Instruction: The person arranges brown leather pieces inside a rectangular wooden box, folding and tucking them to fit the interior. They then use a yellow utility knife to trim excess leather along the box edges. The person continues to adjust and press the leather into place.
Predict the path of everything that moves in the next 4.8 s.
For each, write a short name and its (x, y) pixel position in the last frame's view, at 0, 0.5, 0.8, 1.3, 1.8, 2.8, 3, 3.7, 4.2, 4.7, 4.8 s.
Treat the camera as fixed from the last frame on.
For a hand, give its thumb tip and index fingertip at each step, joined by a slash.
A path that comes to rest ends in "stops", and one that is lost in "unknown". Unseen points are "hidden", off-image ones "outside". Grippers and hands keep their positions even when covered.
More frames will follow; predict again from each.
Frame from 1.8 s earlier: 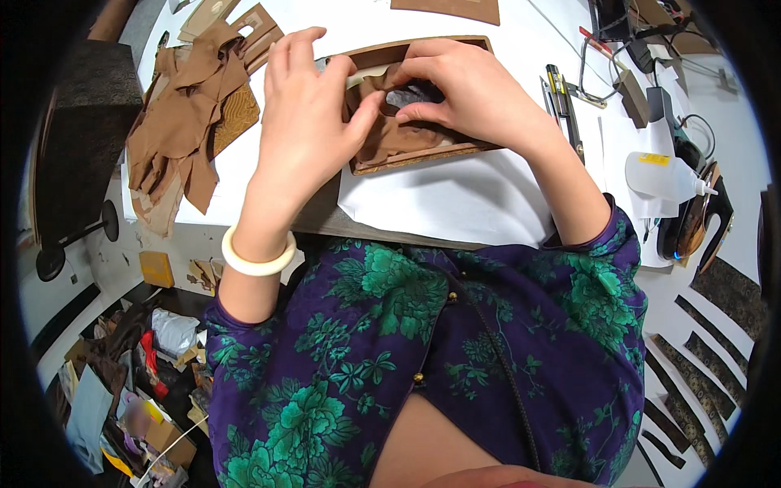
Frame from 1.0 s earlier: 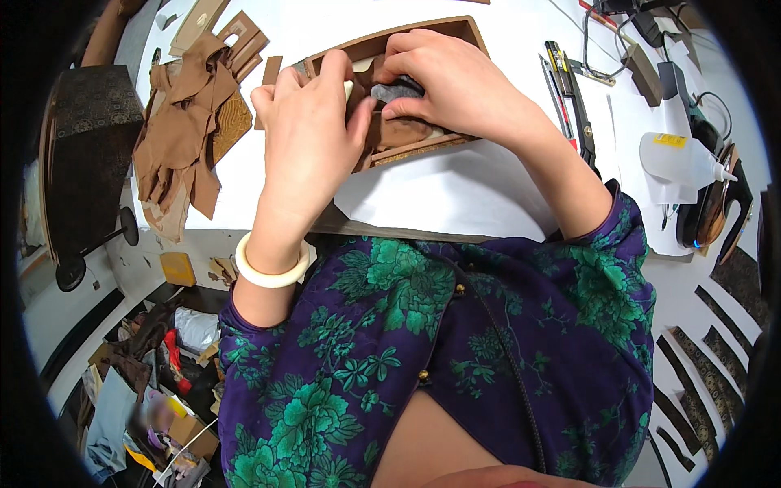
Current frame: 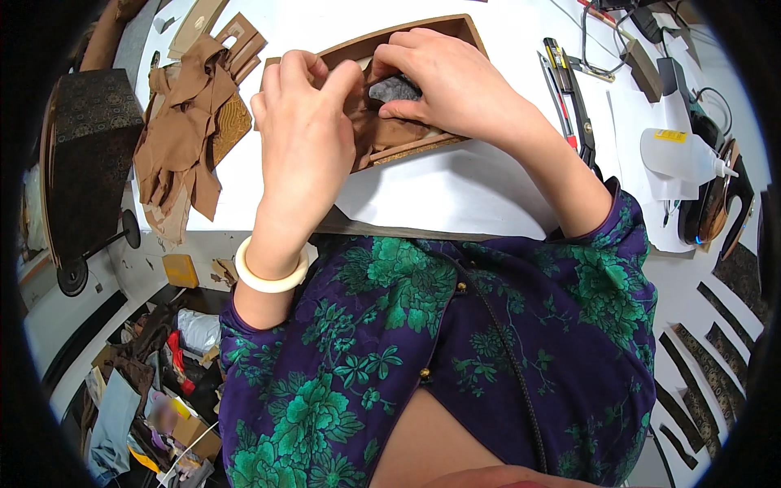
brown leather lining piece with cutout: (398, 100) (398, 99) (397, 98) (397, 99) (396, 103) (397, 99) (415, 89) (409, 88) (402, 82) (401, 85) (402, 96)
left hand: (333, 110)/(344, 85) (335, 127)/(343, 112) (340, 135)/(339, 118) (357, 135)/(337, 126) (391, 156)/(356, 141) (337, 128)/(342, 120) (350, 88)/(355, 78) (345, 70)/(350, 73) (359, 67)/(361, 66) (340, 72)/(364, 54) (337, 96)/(376, 69)
right hand: (388, 107)/(385, 70) (387, 109)/(385, 71) (387, 104)/(383, 72) (353, 86)/(350, 72) (350, 77)/(349, 62) (368, 122)/(388, 98) (356, 141)/(381, 96) (393, 94)/(395, 63) (385, 116)/(393, 80) (389, 126)/(410, 102) (384, 151)/(409, 120)

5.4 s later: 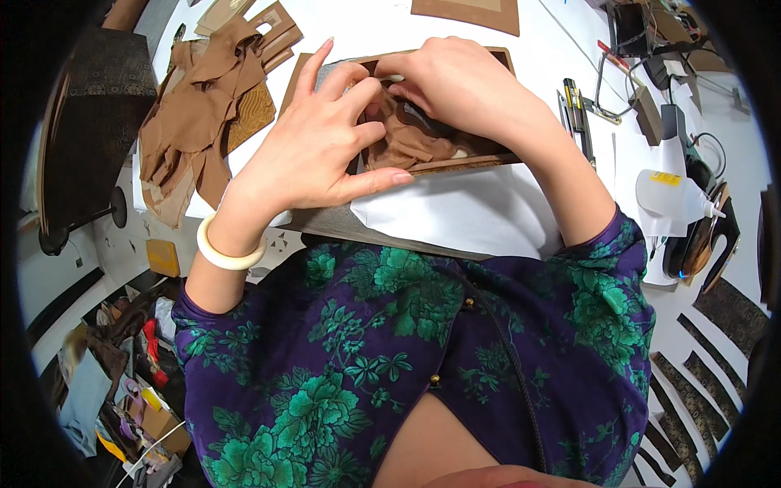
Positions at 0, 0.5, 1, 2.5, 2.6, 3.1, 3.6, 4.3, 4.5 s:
left hand: (403, 178)/(366, 134) (408, 182)/(368, 139) (412, 186)/(369, 146) (379, 95)/(361, 87) (380, 97)/(363, 88) (380, 100)/(355, 91) (370, 106)/(355, 97) stops
right hand: (397, 86)/(389, 74) (404, 85)/(401, 74) (400, 82)/(407, 70) (417, 123)/(422, 98) (417, 123)/(421, 98) (415, 125)/(420, 98) (415, 121)/(422, 97) stops

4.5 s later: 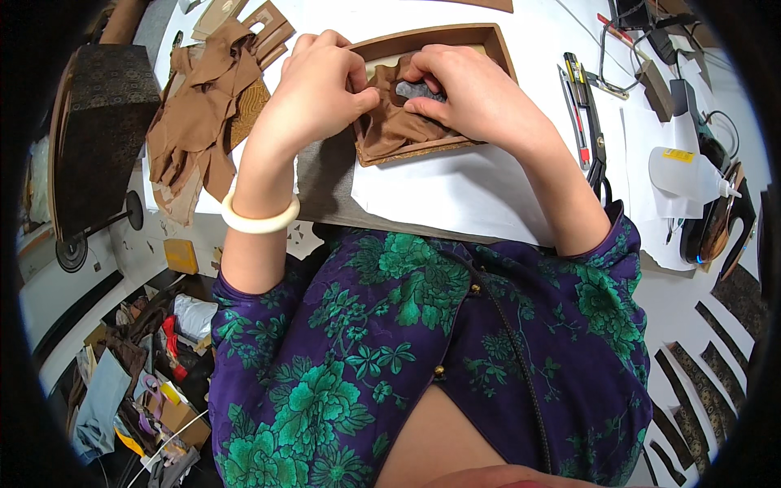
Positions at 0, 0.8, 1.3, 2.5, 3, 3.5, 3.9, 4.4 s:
brown leather lining piece with cutout: (419, 101) (424, 103) (426, 102) (430, 97) (433, 98) stops
left hand: (362, 93)/(346, 86) (377, 86)/(360, 69) (364, 78)/(354, 75) (361, 78)/(364, 72) (375, 77)/(400, 65) (382, 71)/(408, 56) (422, 62)/(433, 44) (441, 57)/(442, 49)
right hand: (411, 102)/(415, 74) (398, 68)/(400, 57) (405, 61)/(404, 54) (438, 64)/(421, 55) (462, 70)/(444, 61) (488, 62)/(492, 63) (487, 63)/(492, 41) (489, 65)/(498, 59)

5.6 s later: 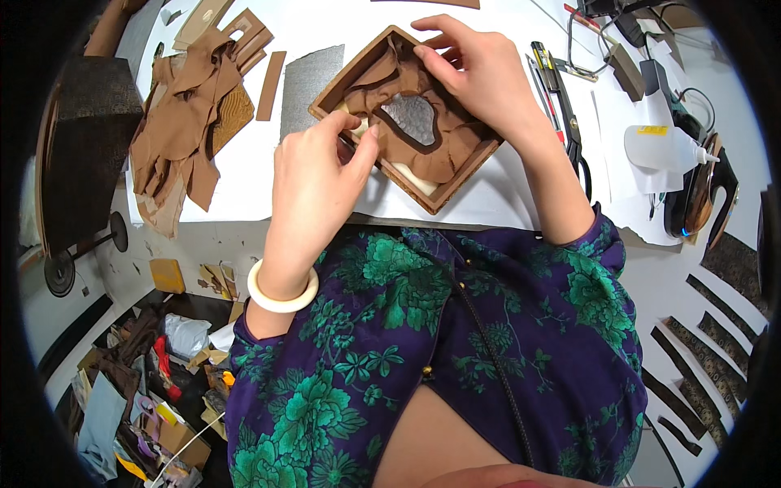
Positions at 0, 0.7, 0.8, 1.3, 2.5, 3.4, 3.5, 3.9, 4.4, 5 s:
left hand: (367, 129)/(351, 124) (337, 123)/(335, 98) (339, 123)/(332, 99) (381, 100)/(381, 83) (372, 94)/(362, 86) (361, 93)/(339, 95) (361, 93)/(339, 94) (354, 90)/(354, 86) (346, 91)/(384, 86) (346, 102)/(378, 90)
right hand: (425, 47)/(421, 24) (452, 78)/(442, 69) (445, 80)/(442, 68) (438, 99)/(444, 91) (417, 82)/(437, 73) (418, 81)/(445, 71) (419, 81)/(445, 72) (428, 77)/(450, 70) (450, 71)/(453, 62) (450, 95)/(423, 76)

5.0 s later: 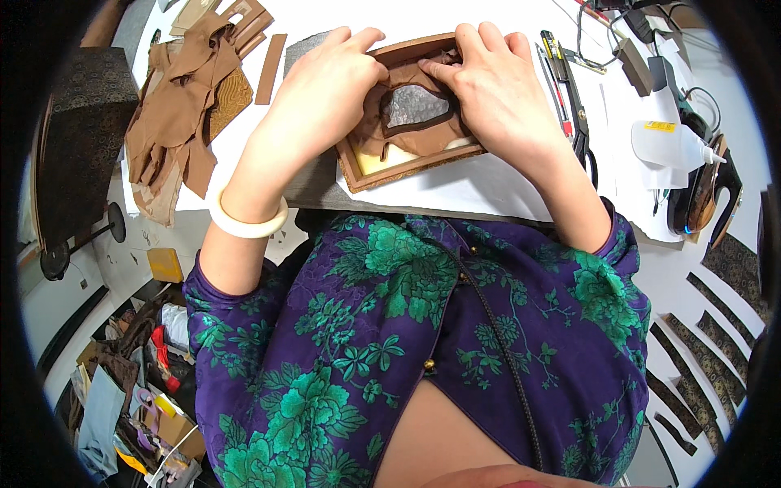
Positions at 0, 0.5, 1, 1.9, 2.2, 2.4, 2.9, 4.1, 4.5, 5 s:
left hand: (349, 85)/(383, 73) (358, 83)/(396, 67) (367, 74)/(415, 66) (370, 76)/(417, 61) (378, 76)/(424, 65) (380, 77)/(422, 65) (417, 141)/(445, 105) (395, 181)/(405, 158) (400, 199)/(393, 150) (370, 156)/(383, 131)
right hand: (458, 80)/(430, 60) (466, 95)/(441, 74) (482, 93)/(456, 77) (483, 91)/(467, 69) (481, 95)/(466, 73) (484, 104)/(477, 87) (490, 110)/(491, 108) (453, 167)/(431, 140) (438, 176)/(428, 145) (407, 146)/(414, 129)

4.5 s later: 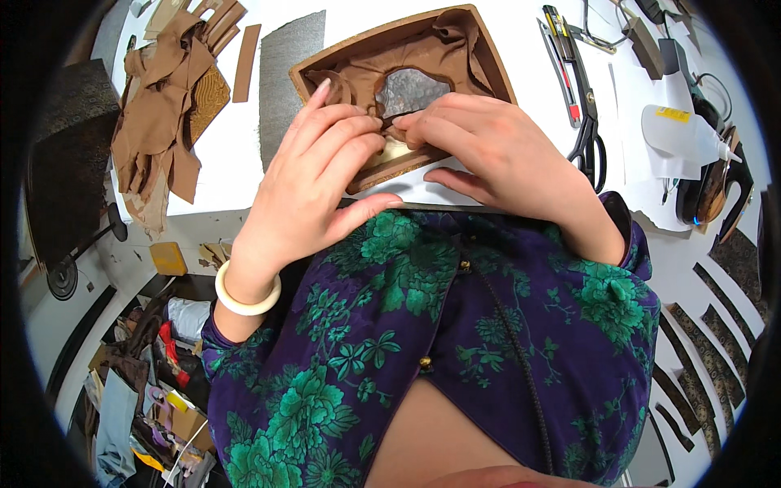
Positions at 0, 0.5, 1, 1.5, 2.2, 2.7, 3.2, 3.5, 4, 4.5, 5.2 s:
left hand: (390, 195)/(379, 144) (356, 149)/(369, 122) (352, 128)/(366, 115) (356, 110)/(365, 105) (337, 114)/(346, 109) (365, 146)/(388, 121) (341, 126)/(359, 121) (340, 128)/(356, 125) (346, 151)/(350, 140) (356, 175)/(376, 143) (389, 200)/(377, 148)
right hand: (431, 169)/(417, 136) (396, 135)/(403, 117) (408, 127)/(410, 121) (414, 131)/(417, 123) (405, 135)/(409, 123) (404, 126)/(406, 119) (405, 134)/(409, 127) (403, 133)/(407, 128) (407, 133)/(405, 127) (409, 107)/(402, 106) (423, 121)/(412, 133)

